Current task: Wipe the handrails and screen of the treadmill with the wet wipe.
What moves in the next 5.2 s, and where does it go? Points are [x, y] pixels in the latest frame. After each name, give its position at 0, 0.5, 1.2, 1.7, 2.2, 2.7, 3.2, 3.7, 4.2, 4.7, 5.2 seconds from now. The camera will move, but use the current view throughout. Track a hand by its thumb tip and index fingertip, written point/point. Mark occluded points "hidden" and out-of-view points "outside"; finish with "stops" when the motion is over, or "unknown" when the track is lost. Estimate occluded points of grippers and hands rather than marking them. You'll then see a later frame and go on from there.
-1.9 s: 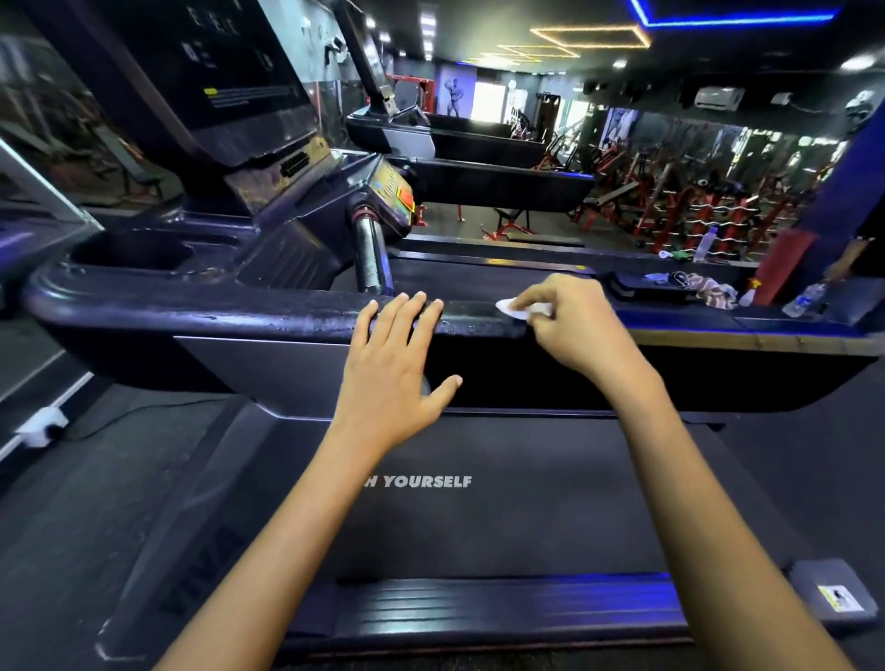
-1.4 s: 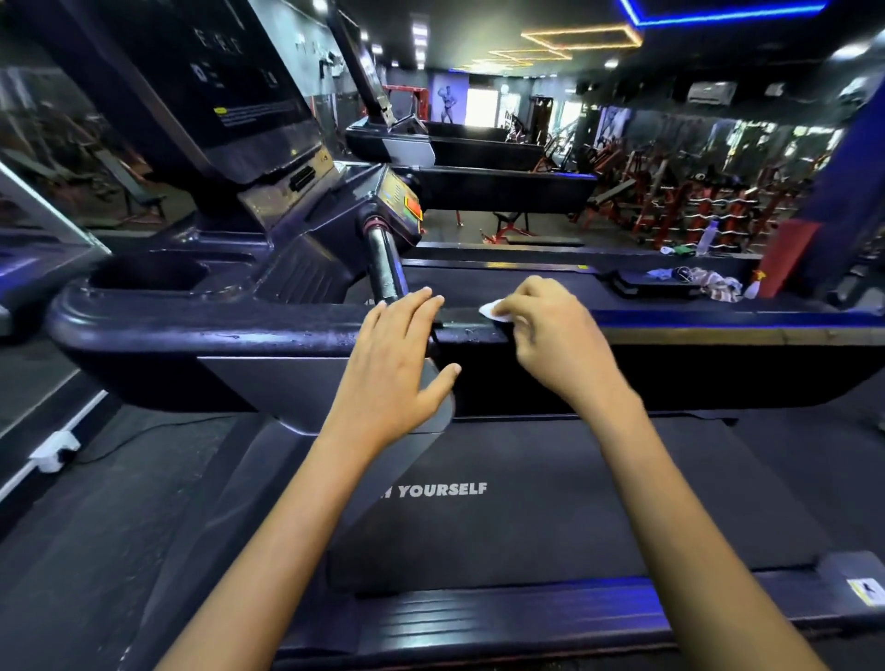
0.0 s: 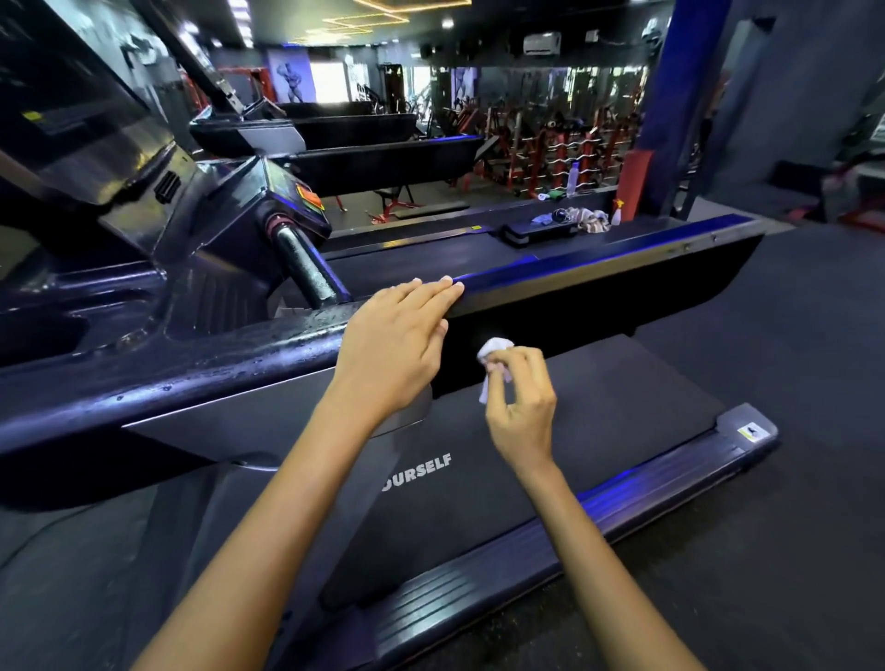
white wet wipe: [494, 358] [534, 338] [560, 340] [591, 335] [621, 308] [637, 295] [650, 286] [649, 295] [676, 303] [708, 284] [738, 256]
left hand: [438, 317]/[448, 289] [442, 312]/[452, 279] [510, 298]/[491, 275] [509, 291]/[489, 273] [562, 293]/[552, 263] [564, 296]/[551, 262] [604, 277]/[582, 251] [611, 288]/[584, 253] [646, 272]/[623, 243] [654, 267]/[625, 240] [718, 250]/[671, 224]
right hand: [503, 363]/[492, 356] [537, 346]/[528, 341] [567, 342]/[558, 337] [590, 338]/[587, 335] [623, 309]/[623, 300] [643, 296]/[645, 283] [652, 286]/[648, 277] [661, 295]/[652, 284] [686, 304]/[678, 296] [710, 287]/[702, 278] [743, 262]/[736, 247]

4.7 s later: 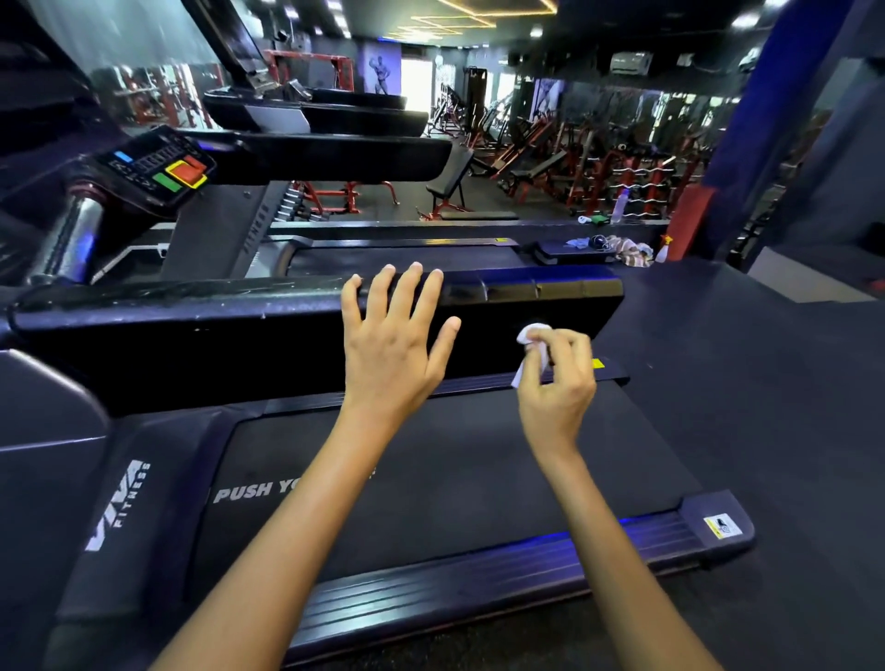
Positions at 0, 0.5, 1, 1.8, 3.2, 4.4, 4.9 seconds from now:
white wet wipe: [532, 346] [583, 318] [590, 311] [591, 316] [599, 312] [618, 282] [601, 315]
left hand: [446, 311]/[424, 271] [522, 305]/[490, 263] [534, 313]/[504, 268] [554, 333]/[510, 267] [597, 313]/[554, 268] [599, 322]/[545, 269] [610, 328]/[545, 267]
right hand: [539, 350]/[523, 337] [589, 327]/[580, 306] [601, 322]/[594, 300] [600, 326]/[591, 306] [610, 322]/[599, 304] [617, 300]/[622, 271] [602, 321]/[593, 299]

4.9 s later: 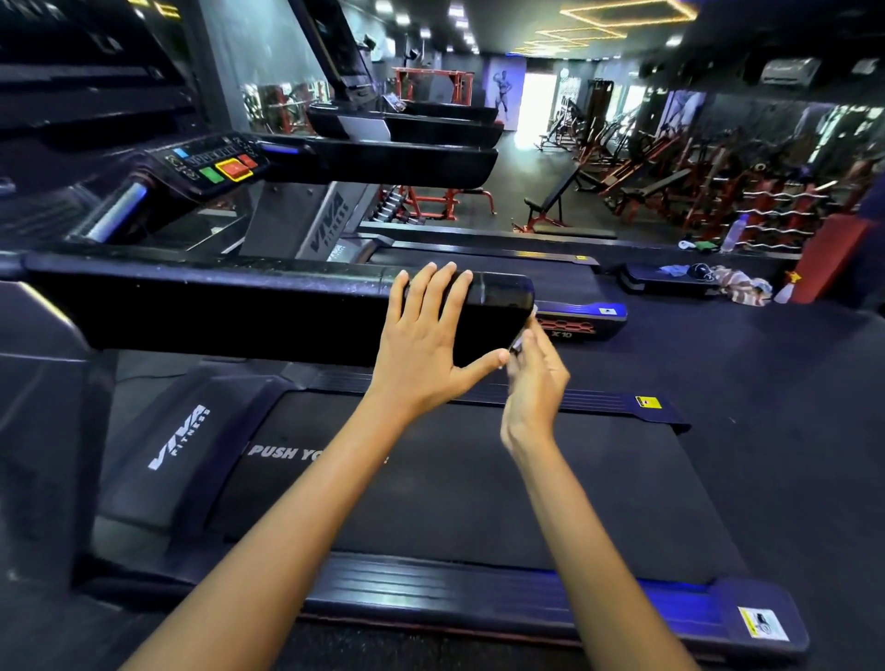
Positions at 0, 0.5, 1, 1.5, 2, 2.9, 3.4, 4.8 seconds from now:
white wet wipe: [526, 329] [508, 366] [581, 448] [645, 449] [667, 378] [571, 221] [520, 192] [475, 309]
left hand: [504, 339]/[459, 272] [498, 359]/[465, 291] [529, 478]/[530, 421] [601, 455]/[591, 405] [628, 386]/[607, 355] [553, 227]/[530, 215] [502, 201]/[474, 193] [482, 264]/[453, 285]
right hand: [522, 335]/[523, 312] [515, 358]/[516, 348] [593, 438]/[586, 428] [650, 442]/[645, 437] [664, 365]/[664, 368] [567, 219]/[565, 211] [513, 194]/[515, 183] [464, 315]/[465, 298]

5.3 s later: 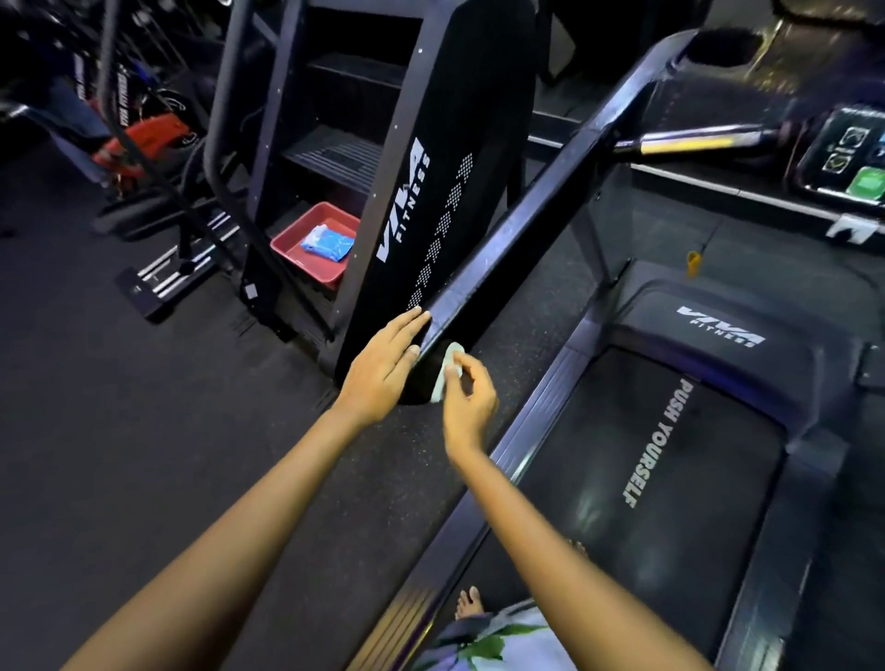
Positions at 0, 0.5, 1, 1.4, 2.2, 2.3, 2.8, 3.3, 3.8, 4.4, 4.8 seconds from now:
white wet wipe: [447, 369] [429, 379] [440, 382] [451, 370] [472, 339] [488, 314] [492, 299] [485, 313] [500, 302] [520, 254] [525, 253]
left hand: [418, 345]/[426, 314] [414, 344]/[425, 313] [411, 343]/[425, 311] [412, 344]/[426, 311] [462, 333]/[444, 281] [464, 343]/[444, 281] [466, 348]/[447, 280] [465, 345]/[446, 276] [465, 340]/[443, 276] [500, 308]/[477, 241] [498, 307]/[477, 240]
right hand: [448, 371]/[448, 359] [430, 384]/[434, 367] [443, 381]/[451, 362] [456, 362]/[456, 351] [476, 330]/[475, 321] [493, 307]/[491, 299] [498, 298]/[497, 289] [491, 307]/[491, 300] [501, 299]/[503, 290] [526, 249]/[524, 244] [532, 251]/[529, 243]

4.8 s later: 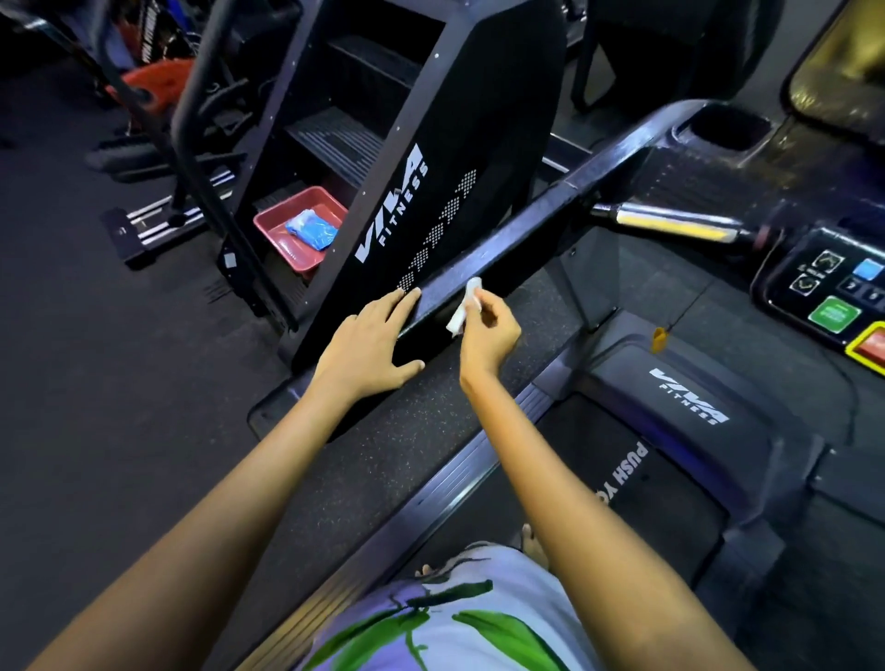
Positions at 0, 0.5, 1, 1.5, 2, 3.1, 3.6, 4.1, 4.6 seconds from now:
white wet wipe: [465, 306] [470, 309] [495, 306] [513, 284] [525, 261] [566, 225] [570, 222] [554, 224] [538, 252]
left hand: [421, 360]/[412, 283] [457, 317]/[442, 254] [460, 332]/[453, 262] [469, 328]/[454, 261] [465, 329]/[453, 263] [515, 285]/[493, 226] [523, 287]/[492, 229] stops
right hand: [472, 305]/[471, 296] [477, 304]/[475, 294] [500, 303]/[500, 295] [518, 283]/[520, 275] [529, 262]/[529, 257] [569, 223]/[571, 217] [574, 228]/[573, 218] [560, 223]/[556, 216] [547, 247]/[545, 239]

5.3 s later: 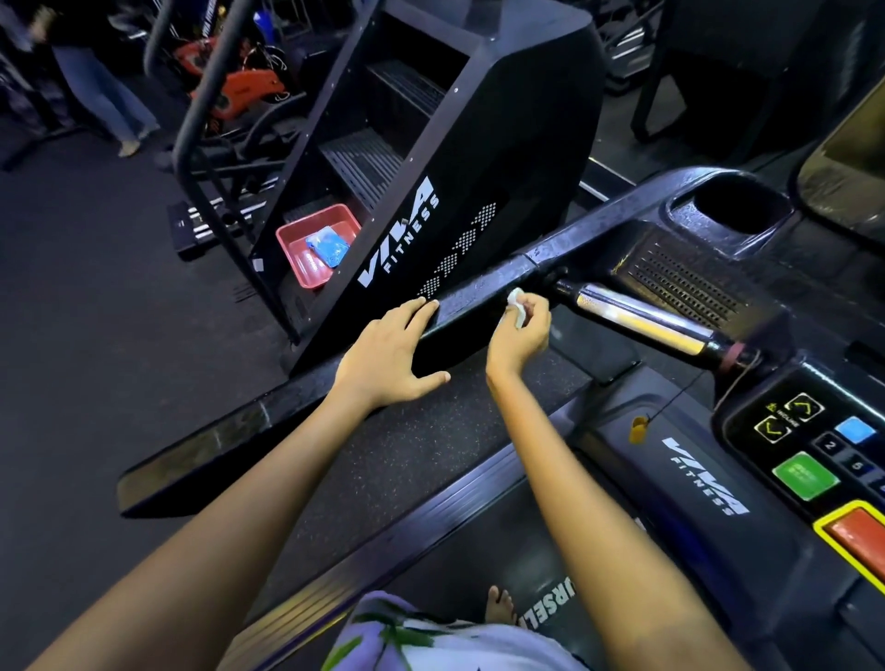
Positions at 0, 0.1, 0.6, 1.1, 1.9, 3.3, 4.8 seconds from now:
white wet wipe: [517, 306] [500, 310] [435, 365] [418, 367] [386, 387] [259, 467] [192, 523]
left hand: [450, 373]/[432, 298] [447, 373]/[432, 299] [356, 425]/[361, 355] [327, 442]/[333, 379] [326, 453]/[335, 378] [214, 499]/[233, 416] [199, 449]/[235, 418]
right hand: [513, 315]/[510, 305] [502, 319]/[498, 309] [444, 363]/[438, 351] [423, 370]/[417, 360] [392, 388]/[384, 378] [273, 458]/[255, 456] [201, 539]/[181, 526]

